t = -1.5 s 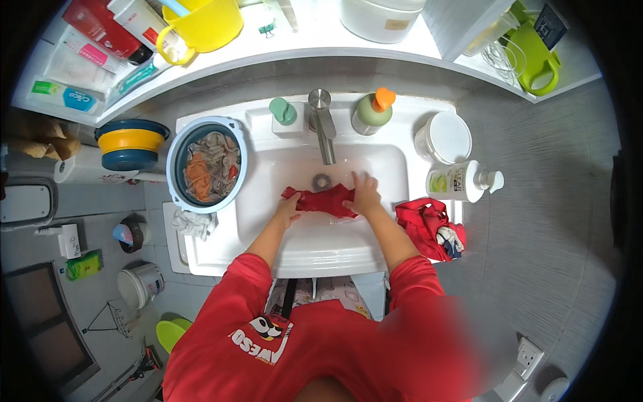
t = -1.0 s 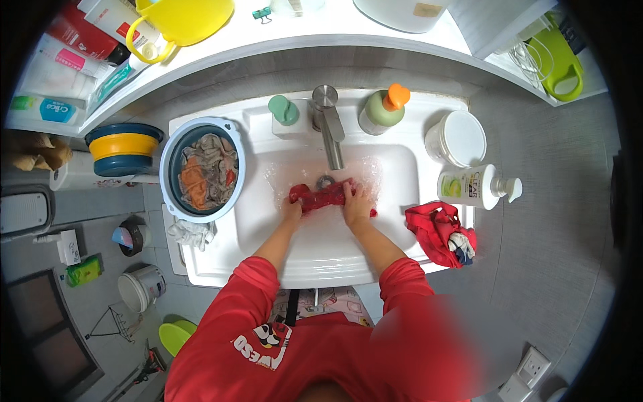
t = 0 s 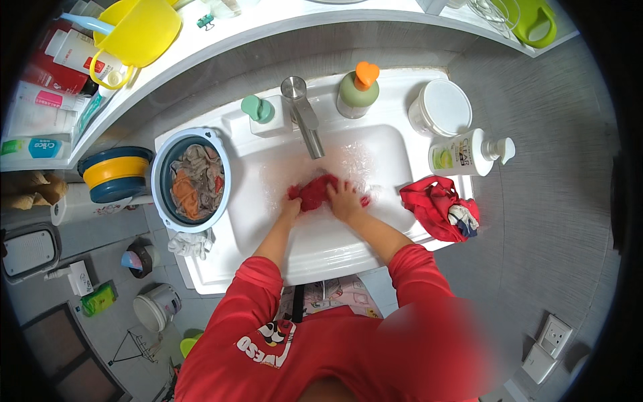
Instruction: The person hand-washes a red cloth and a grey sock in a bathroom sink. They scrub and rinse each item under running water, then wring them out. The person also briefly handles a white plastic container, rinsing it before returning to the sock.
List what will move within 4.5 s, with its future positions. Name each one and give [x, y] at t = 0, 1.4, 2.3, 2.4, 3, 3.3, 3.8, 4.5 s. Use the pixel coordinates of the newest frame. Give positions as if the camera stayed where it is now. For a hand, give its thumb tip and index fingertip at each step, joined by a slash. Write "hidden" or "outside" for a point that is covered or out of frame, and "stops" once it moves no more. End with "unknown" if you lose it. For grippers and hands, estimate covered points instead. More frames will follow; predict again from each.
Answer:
small red cloth: [315, 192] [316, 200] [319, 168] [321, 170] [310, 180] [311, 183] [314, 206] [309, 205]
left hand: [299, 196]/[298, 189] [303, 209]/[301, 202] [304, 202]/[306, 196] [309, 210]/[312, 203] [285, 194]/[290, 189] [300, 209]/[305, 202] [299, 218]/[296, 214] [294, 218]/[292, 204]
right hand: [334, 200]/[331, 183] [333, 200]/[337, 191] [329, 195]/[330, 189] [325, 197]/[328, 192] [328, 205]/[332, 196] [326, 208]/[329, 201] [332, 207]/[327, 190] [308, 218]/[303, 219]

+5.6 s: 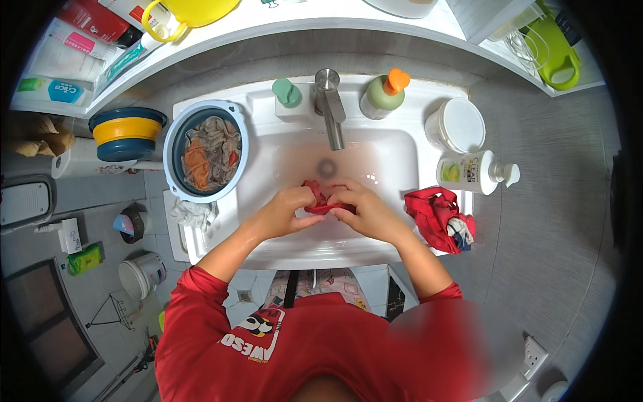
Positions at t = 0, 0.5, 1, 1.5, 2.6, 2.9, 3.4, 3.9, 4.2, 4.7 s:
small red cloth: [320, 200] [313, 199] [318, 193] [303, 208] [315, 197] [314, 195] [312, 208] [321, 187] [312, 190] [313, 182]
left hand: [314, 214]/[310, 208] [310, 215]/[314, 205] [314, 181]/[310, 180] [309, 171]/[311, 176] [311, 186]/[311, 187] [315, 180]/[313, 178] [311, 173]/[321, 175] [288, 182]/[283, 173] [296, 200]/[294, 191] [308, 196]/[306, 175]
right hand: [337, 211]/[334, 206] [321, 206]/[316, 192] [334, 181]/[336, 176] [302, 187]/[305, 183] [330, 179]/[334, 179] [334, 183]/[333, 179] [301, 180]/[310, 183] [358, 170]/[366, 166] [329, 196]/[333, 186] [327, 185]/[318, 168]

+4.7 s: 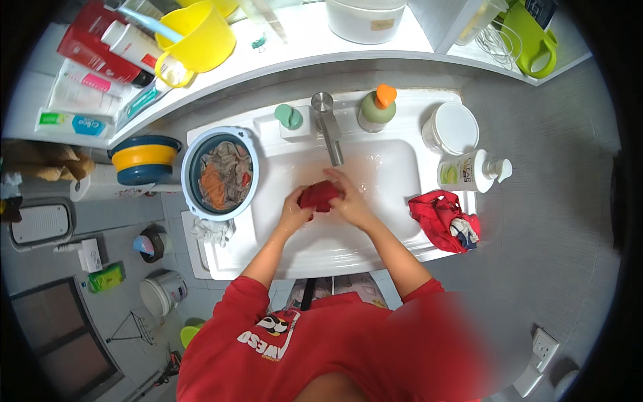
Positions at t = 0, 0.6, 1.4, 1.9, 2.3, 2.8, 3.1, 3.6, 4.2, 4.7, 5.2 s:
small red cloth: [320, 196] [327, 204] [297, 176] [365, 221] [446, 236] [443, 227] [438, 222] [360, 187] [348, 176] [335, 205] [350, 204]
left hand: [316, 209]/[314, 190] [300, 184]/[306, 181] [312, 176]/[304, 181] [328, 211]/[326, 213] [313, 224]/[314, 225] [281, 234]/[281, 232] [228, 237]/[222, 225] [229, 238]/[229, 225] [248, 255]/[250, 247] [315, 221]/[316, 198] [347, 216]/[349, 194]
right hand: [332, 198]/[323, 183] [318, 211]/[312, 214] [300, 201]/[301, 196] [363, 240]/[374, 218] [438, 237]/[453, 222] [444, 223]/[450, 220] [441, 220]/[449, 216] [402, 233]/[401, 224] [338, 193]/[349, 176] [343, 207]/[339, 189] [338, 199]/[334, 197]

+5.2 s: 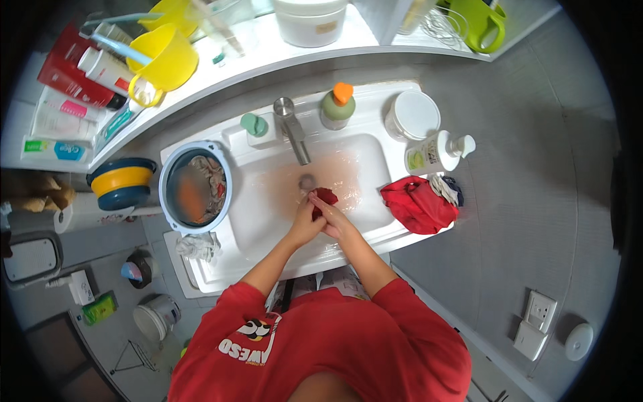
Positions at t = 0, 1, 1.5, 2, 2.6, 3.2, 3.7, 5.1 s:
small red cloth: [323, 201] [282, 193] [337, 214] [444, 206] hidden hidden hidden hidden
light grey socks: [198, 247] [198, 247] [198, 247] [198, 247] [198, 247] [272, 250] [274, 244] [294, 228]
left hand: [322, 213]/[321, 192] [290, 191]/[284, 197] [291, 197]/[293, 200] [250, 241]/[248, 238] [206, 251]/[201, 243] [269, 233]/[272, 227] [281, 227]/[285, 225] [268, 191]/[267, 183]
right hand: [311, 198]/[307, 197] [278, 221]/[285, 221] [333, 225]/[341, 204] [438, 211]/[456, 197] [380, 224]/[377, 214] [269, 244]/[251, 223] [329, 192]/[318, 167] [292, 187]/[302, 182]

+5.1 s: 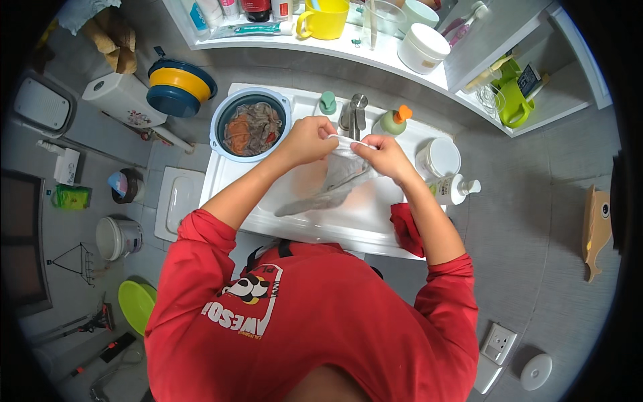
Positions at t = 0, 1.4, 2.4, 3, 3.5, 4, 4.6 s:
light grey socks: [337, 181] [348, 165] [366, 159] [351, 181] [349, 185] [350, 178] [356, 172]
left hand: [333, 144]/[333, 140] [330, 134]/[336, 134] [338, 156]/[343, 158] [332, 177]/[329, 175] [332, 190]/[332, 187] [337, 181]/[337, 174] [342, 175]/[345, 157]
right hand: [352, 150]/[356, 153] [359, 154]/[351, 142] [404, 114]/[414, 105] [362, 160]/[357, 177] [352, 181]/[347, 178] [356, 183]/[358, 167] [369, 172]/[368, 144]

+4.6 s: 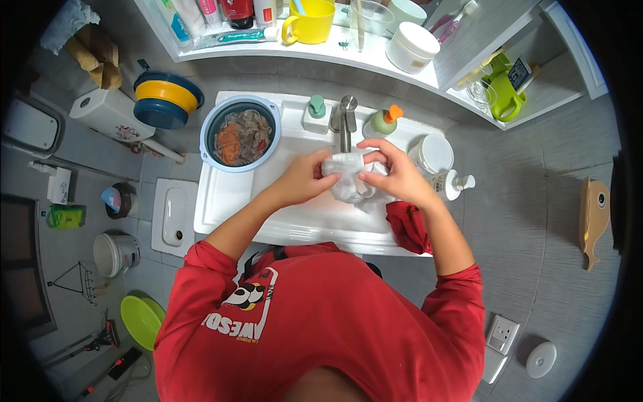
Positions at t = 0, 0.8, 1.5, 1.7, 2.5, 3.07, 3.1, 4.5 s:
light grey socks: [351, 178] [345, 198] [356, 210] [360, 208] [346, 182] [337, 190] [336, 191] [344, 177]
left hand: [337, 181]/[339, 163] [324, 181]/[331, 190] [338, 194]/[349, 167] [335, 197]/[340, 185] [304, 147]/[314, 153] [332, 152]/[358, 173] [333, 154]/[356, 172] [311, 138]/[314, 119]
right hand: [364, 178]/[362, 150] [355, 172]/[345, 171] [352, 202]/[346, 200] [369, 197]/[359, 187] [367, 154]/[365, 149] [390, 192]/[370, 174] [391, 201]/[368, 185] [378, 173]/[360, 163]

